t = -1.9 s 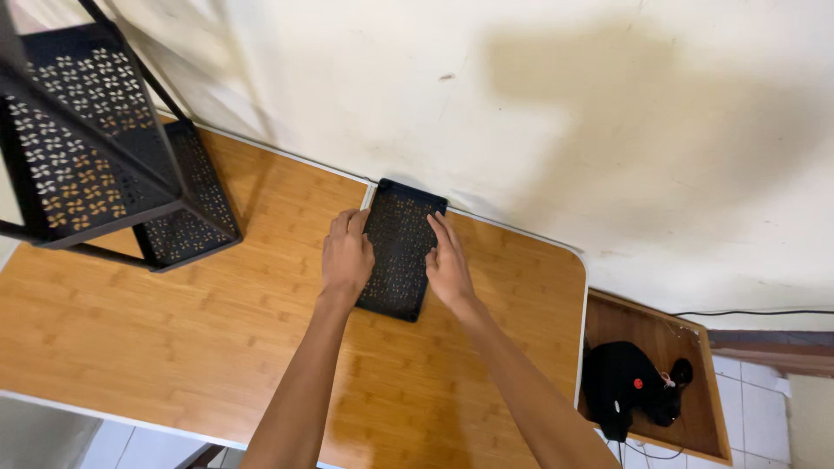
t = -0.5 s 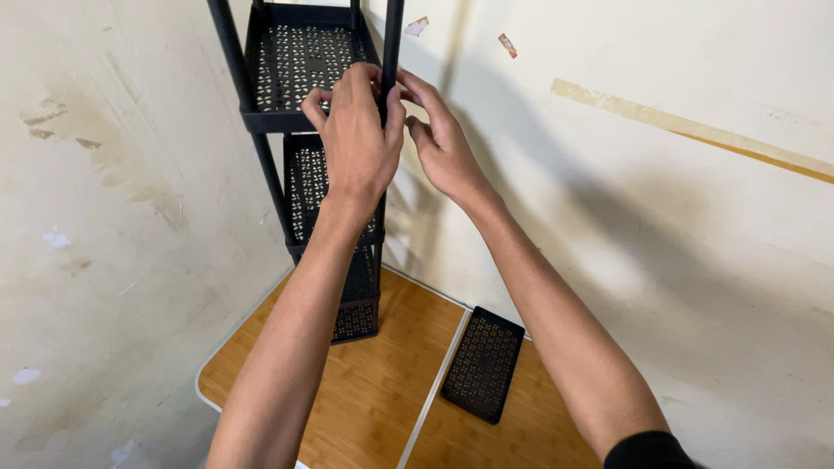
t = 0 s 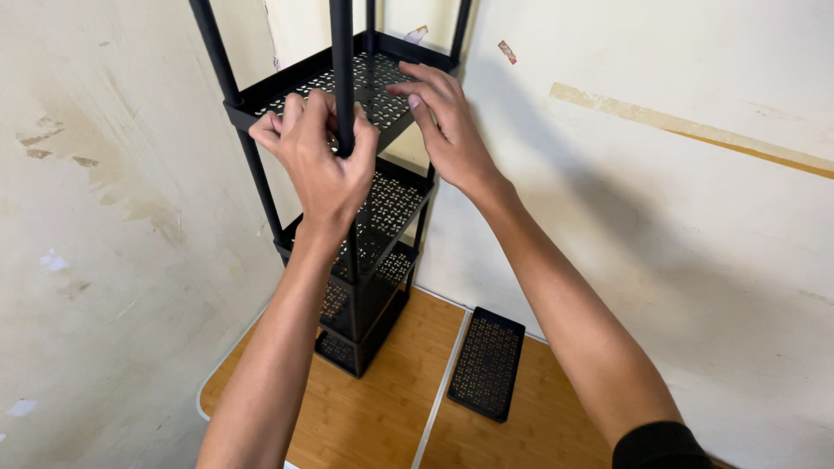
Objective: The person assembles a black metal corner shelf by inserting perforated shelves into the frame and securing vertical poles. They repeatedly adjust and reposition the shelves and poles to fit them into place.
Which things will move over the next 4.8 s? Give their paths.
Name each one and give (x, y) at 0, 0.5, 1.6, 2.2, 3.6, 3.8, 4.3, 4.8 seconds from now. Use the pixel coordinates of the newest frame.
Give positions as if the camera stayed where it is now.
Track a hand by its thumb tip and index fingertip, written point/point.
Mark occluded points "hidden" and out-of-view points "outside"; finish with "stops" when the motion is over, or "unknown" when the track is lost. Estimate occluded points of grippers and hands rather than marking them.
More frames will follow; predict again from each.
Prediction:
black pole: (341, 65) (248, 34) outside outside outside outside outside outside
left hand: (361, 116)/(347, 126) (278, 100)/(268, 112) (213, 60)/(219, 28) (226, 46)/(228, 7) (225, 71)/(235, 35) (225, 72)/(236, 49) (224, 63)/(227, 21) (230, 75)/(230, 41)
right hand: (412, 98)/(394, 88) (389, 112)/(390, 112) (348, 108)/(357, 102) (332, 133)/(354, 107) (354, 98)/(366, 95) (354, 97)/(372, 96) (356, 97)/(373, 96) (354, 100)/(359, 97)

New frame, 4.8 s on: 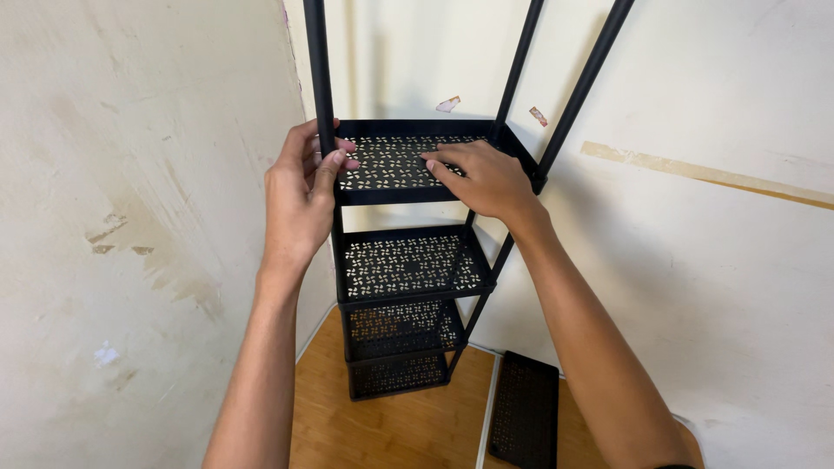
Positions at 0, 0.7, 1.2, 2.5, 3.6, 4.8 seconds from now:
left hand: (336, 152)/(336, 122) (333, 160)/(324, 116) (335, 152)/(320, 118) (335, 151)/(322, 102) (329, 148)/(323, 106) (331, 158)/(323, 130)

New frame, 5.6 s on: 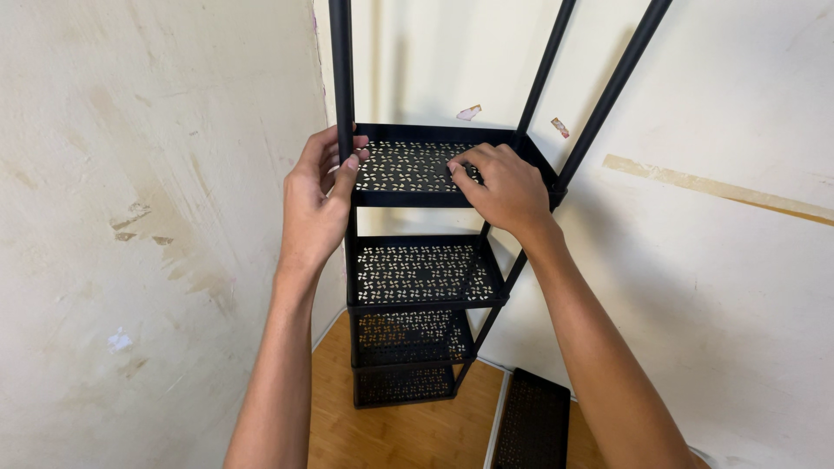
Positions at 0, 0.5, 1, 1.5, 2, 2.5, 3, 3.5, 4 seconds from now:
right hand: (455, 170)/(455, 170) (456, 169)/(457, 168) (589, 119)/(608, 100) (595, 114)/(575, 131) (589, 117)/(577, 129) stops

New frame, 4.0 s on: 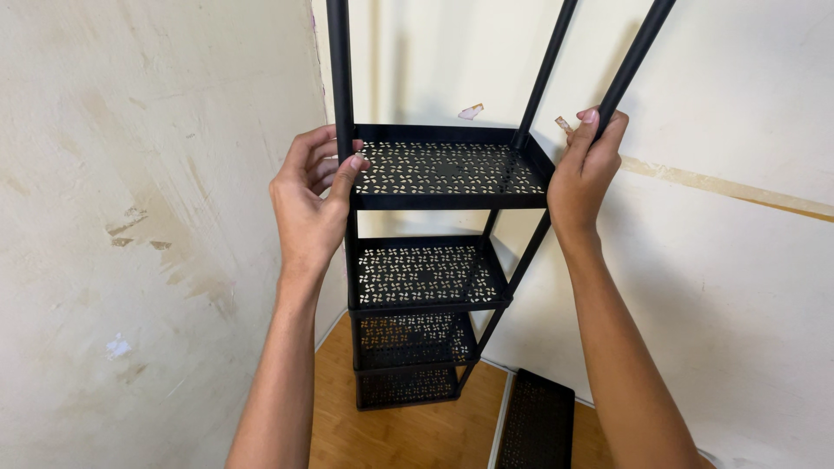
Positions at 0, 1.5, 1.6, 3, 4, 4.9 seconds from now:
right hand: (592, 115)/(579, 123) (589, 116)/(578, 124) (589, 115)/(579, 123) (558, 158)/(555, 153) stops

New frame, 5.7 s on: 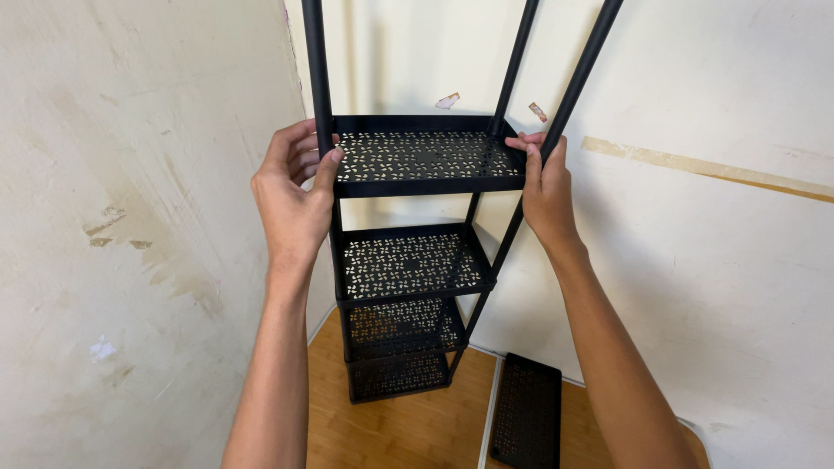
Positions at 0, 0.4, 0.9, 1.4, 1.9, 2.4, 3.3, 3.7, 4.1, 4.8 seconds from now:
black pole: (318, 72) (318, 71) (318, 69) (477, 115) (549, 168) (603, 217) (564, 356) (528, 387) (514, 393) hidden
left hand: (335, 151)/(319, 123) (335, 153)/(319, 124) (342, 138)/(321, 113) (444, 214)/(440, 177) (510, 241)/(512, 202) (570, 280)/(570, 244) (557, 397)/(550, 377) (524, 424)/(518, 405) (514, 427)/(515, 412) (523, 396)/(525, 377)
right hand: (533, 144)/(529, 141) (533, 145)/(530, 141) (532, 146)/(531, 135) (571, 155)/(564, 137) (539, 210)/(548, 175) (580, 252)/(579, 225) (588, 381)/(587, 350) (549, 412)/(548, 385) (530, 420)/(527, 394) (551, 383)/(550, 359)

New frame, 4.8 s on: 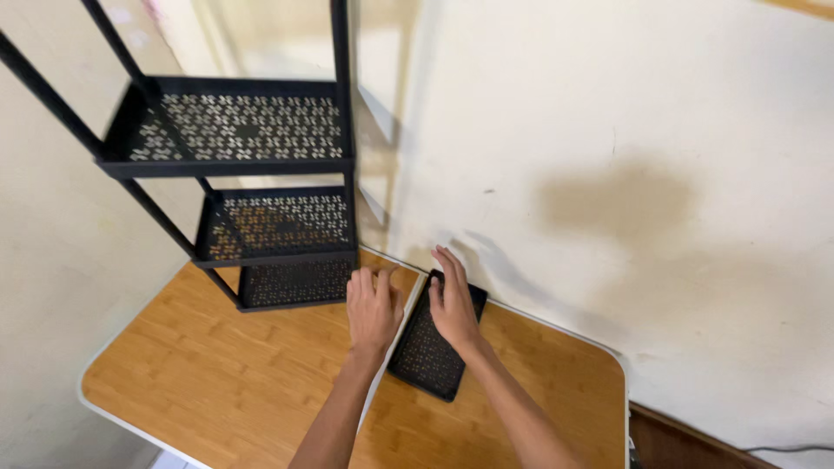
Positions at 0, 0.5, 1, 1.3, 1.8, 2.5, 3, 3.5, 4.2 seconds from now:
black tiered shelf rack: (241, 150) (241, 150) (235, 96) (234, 95) (240, 96) (240, 102) stops
left hand: (391, 289)/(393, 266) (231, 102)/(210, 43) outside outside outside outside outside outside outside
right hand: (433, 278)/(436, 250) (386, 70)/(388, 12) outside outside outside outside outside outside outside

